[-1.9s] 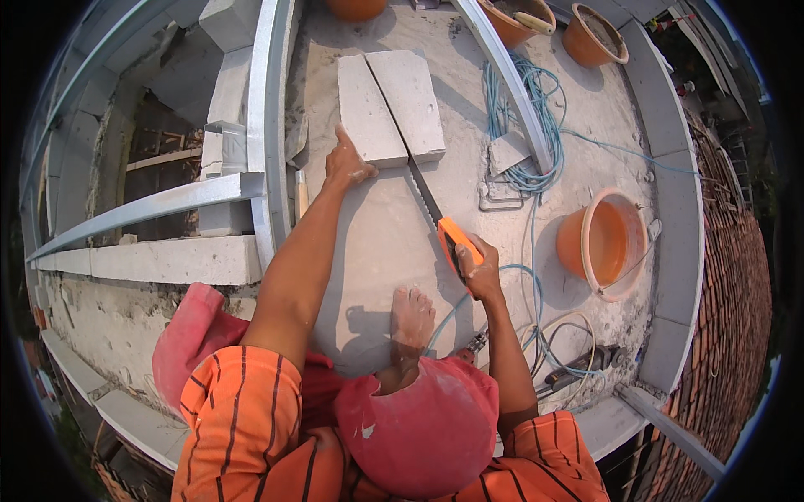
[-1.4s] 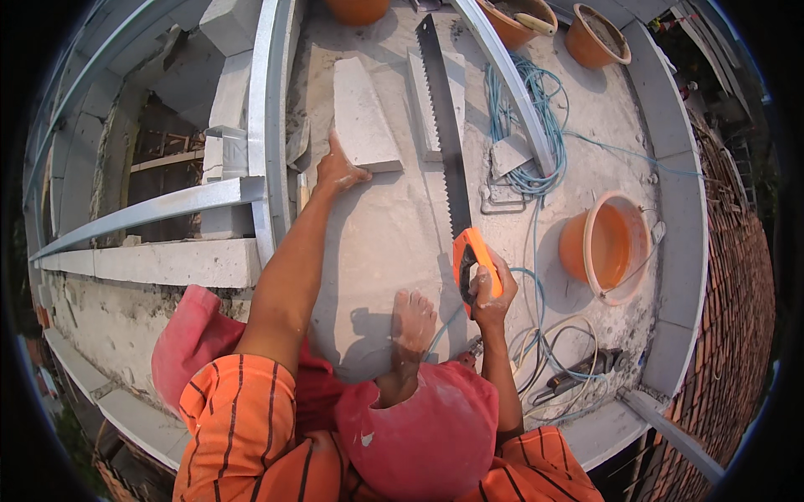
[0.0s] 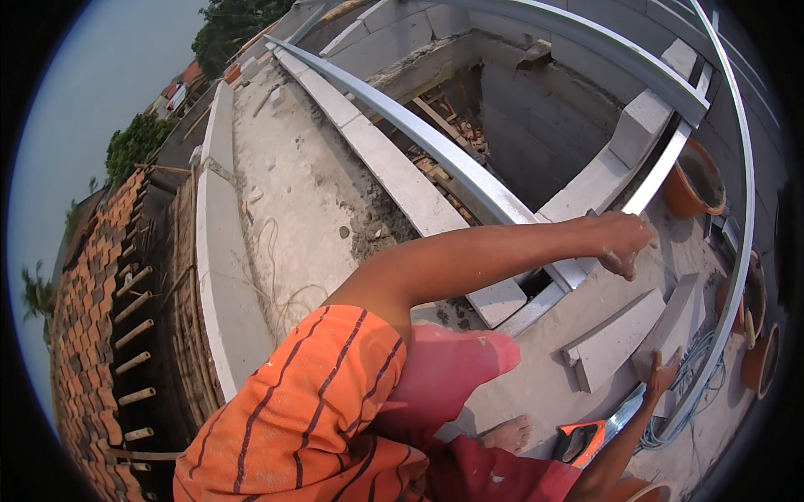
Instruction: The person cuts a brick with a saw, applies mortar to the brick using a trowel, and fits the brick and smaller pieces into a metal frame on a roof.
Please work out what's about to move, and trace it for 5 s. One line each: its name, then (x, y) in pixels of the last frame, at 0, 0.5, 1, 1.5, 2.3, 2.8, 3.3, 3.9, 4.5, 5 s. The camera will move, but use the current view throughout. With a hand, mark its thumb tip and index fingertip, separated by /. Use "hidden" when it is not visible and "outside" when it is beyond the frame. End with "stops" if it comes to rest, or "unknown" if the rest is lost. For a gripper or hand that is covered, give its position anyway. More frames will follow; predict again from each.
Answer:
large cut white brick piece: (672, 326) (663, 347) (689, 279) (567, 125) (581, 151) (583, 161) (555, 112) (556, 120) (614, 180) (639, 174)
orange bucket of wet mortar: (691, 179) (691, 179) (691, 179) (691, 179) (691, 179) (691, 179) (691, 179) (691, 179) (691, 179) (698, 194)
left hand: (627, 272)/(647, 243) (671, 350)/(674, 285) (694, 315)/(706, 204) (603, 142)/(586, 71) (605, 170)/(592, 106) (611, 180)/(589, 109) (611, 128)/(589, 63) (642, 129)/(604, 70) (654, 191)/(636, 119) (652, 193)/(637, 127)
right hand: (662, 350)/(681, 343) (650, 398)/(646, 371) (612, 355)/(674, 324) (538, 388)/(577, 360) (530, 385)/(564, 362) (531, 381)/(562, 362) (541, 405)/(570, 389) (625, 374)/(635, 364) (697, 206)/(693, 212) (696, 210)/(694, 213)

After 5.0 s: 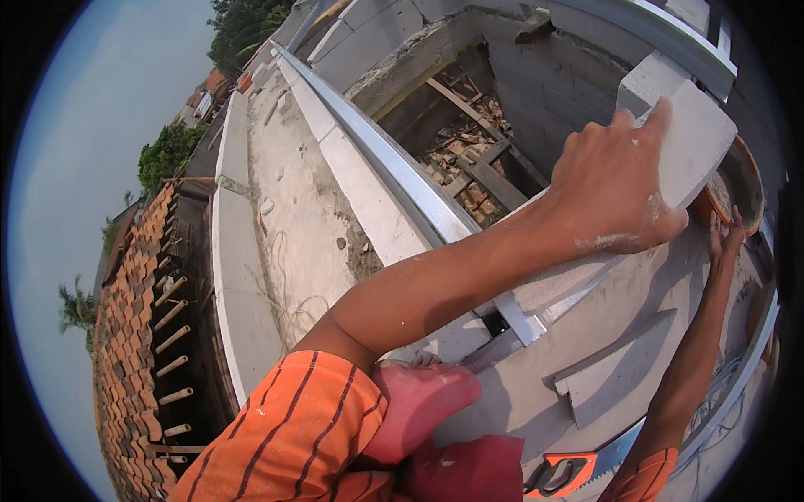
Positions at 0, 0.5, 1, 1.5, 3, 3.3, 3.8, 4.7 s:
large cut white brick piece: (653, 176) (598, 208) (597, 142) (525, 93) (562, 226) (536, 257) (533, 261) (552, 243)
orange bucket of wet mortar: (735, 188) (675, 318) (637, 358) stops
trowel with wooden handle: (561, 303) (561, 303) (561, 303) (561, 303) (625, 417) (644, 368) (629, 391) (572, 446)
left hand: (663, 216)/(643, 112) (666, 196)/(641, 101) (636, 133)/(620, 54) (488, 39)/(518, 42) (463, 138)/(548, 133) (459, 191)/(527, 182) (460, 205)/(534, 195) (469, 200)/(541, 171)
right hand: (734, 206)/(731, 208) (655, 361)/(659, 350) (555, 494)/(574, 486) (502, 470)/(517, 458) (595, 463)/(618, 438) (633, 388)/(634, 387) (632, 417)/(622, 413) outside/(560, 482)

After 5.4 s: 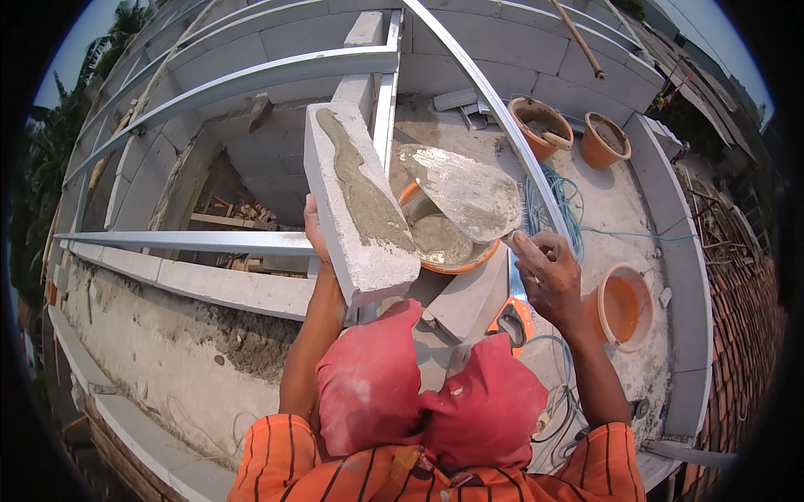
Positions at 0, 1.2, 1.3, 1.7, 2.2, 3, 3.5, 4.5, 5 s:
large cut white brick piece: (361, 203) (340, 205) (333, 205) (330, 194) (349, 192) (379, 216) (357, 205) (408, 177) (405, 177)
trowel with wooden handle: (484, 211) (464, 238) (467, 233) (466, 204) (490, 191) (470, 150) (465, 224) (497, 125) (485, 137)
left hand: (308, 197)/(341, 171) (284, 207)/(312, 178) (280, 209)/(305, 178) (273, 208)/(293, 177) (296, 196)/(319, 173) (331, 198)/(366, 182) (299, 191)/(327, 173) (408, 223)/(355, 153) (399, 223)/(346, 149)
right hand: (523, 266)/(513, 237) (490, 247)/(477, 243) (503, 248)/(487, 236) (509, 287)/(505, 242) (531, 259)/(521, 234) (495, 206)/(490, 179) (487, 239)/(481, 233) (548, 215)/(551, 174) (550, 199)/(544, 170)

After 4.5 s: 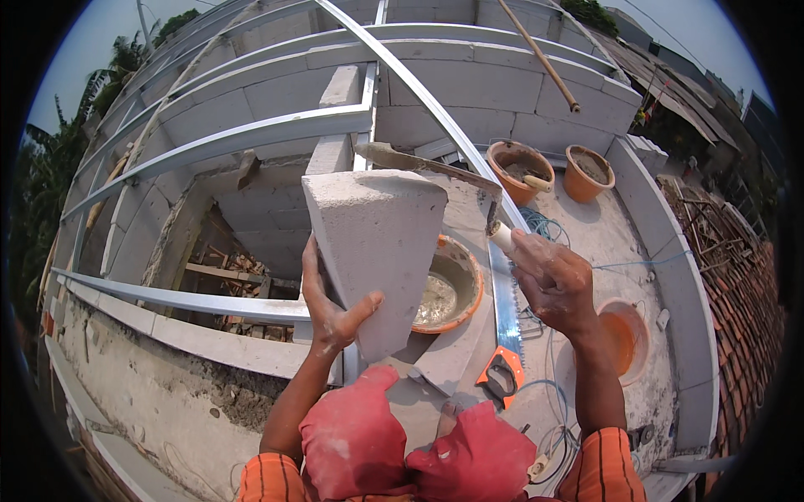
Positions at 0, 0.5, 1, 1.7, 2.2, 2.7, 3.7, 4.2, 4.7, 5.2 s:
large cut white brick piece: (374, 251) (371, 251) (339, 236) (287, 220) (304, 222) (309, 229) (306, 232) (308, 231) (308, 240) (311, 236)
trowel with wooden handle: (465, 186) (455, 199) (439, 205) (475, 293) (478, 306) (454, 299) (434, 297) stops
left hand: (375, 298)/(324, 228) (366, 299)/(315, 225) (346, 260)/(286, 205) (299, 207)/(266, 182) (319, 206)/(278, 185) (325, 207)/(278, 190) (315, 257)/(278, 220) (321, 260)/(284, 223) (320, 258)/(284, 227) (283, 260)/(293, 254)
right hand: (519, 274)/(517, 236) (522, 257)/(511, 232) (488, 287)/(483, 258) (487, 350)/(492, 322) (486, 356)/(491, 328) (463, 327)/(466, 305) (333, 152)/(327, 142) (273, 145)/(278, 146) (261, 170)/(273, 176) (216, 192)/(243, 203)

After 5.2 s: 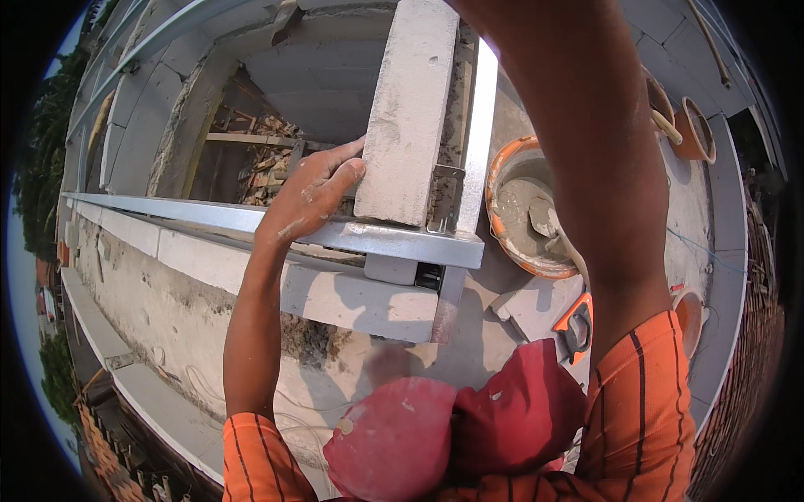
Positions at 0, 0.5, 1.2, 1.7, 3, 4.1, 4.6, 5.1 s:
large cut white brick piece: (408, 113) (388, 147) (399, 114) (400, 119) (400, 116) (402, 128) (416, 111) (410, 117)
left hand: (359, 152)/(366, 137) (357, 173)/(364, 151) (420, 110)/(384, 82) (425, 110)/(390, 90) (443, 108)/(393, 88) (382, 96)/(357, 90) (395, 212)/(375, 188) (400, 210)/(378, 181)
right hand: (217, 22)/(291, 45) (142, 103)/(222, 98) outside outside outside (348, 1)/(370, 20) outside/(446, 4) unknown

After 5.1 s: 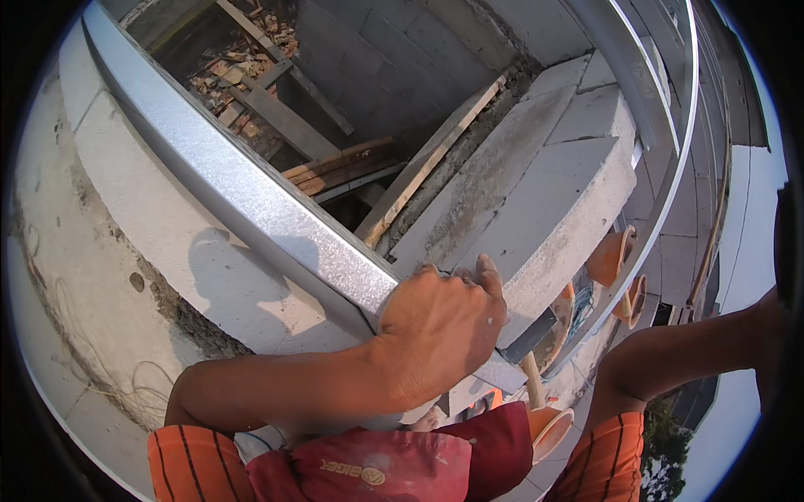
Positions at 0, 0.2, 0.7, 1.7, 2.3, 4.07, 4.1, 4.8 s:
large cut white brick piece: (553, 232) (552, 233) (553, 231) (547, 220) (527, 213) stops
long loose steel channel beam: (685, 151) (685, 151) (685, 151) (685, 151) (611, 276) (636, 329) (633, 325) (616, 304)
left hand: (497, 318)/(480, 263) (502, 310)/(481, 260) (477, 307)/(457, 266) (605, 190)/(575, 84) (590, 153)/(564, 108) (563, 229)/(579, 163) (561, 234)/(581, 169) unknown

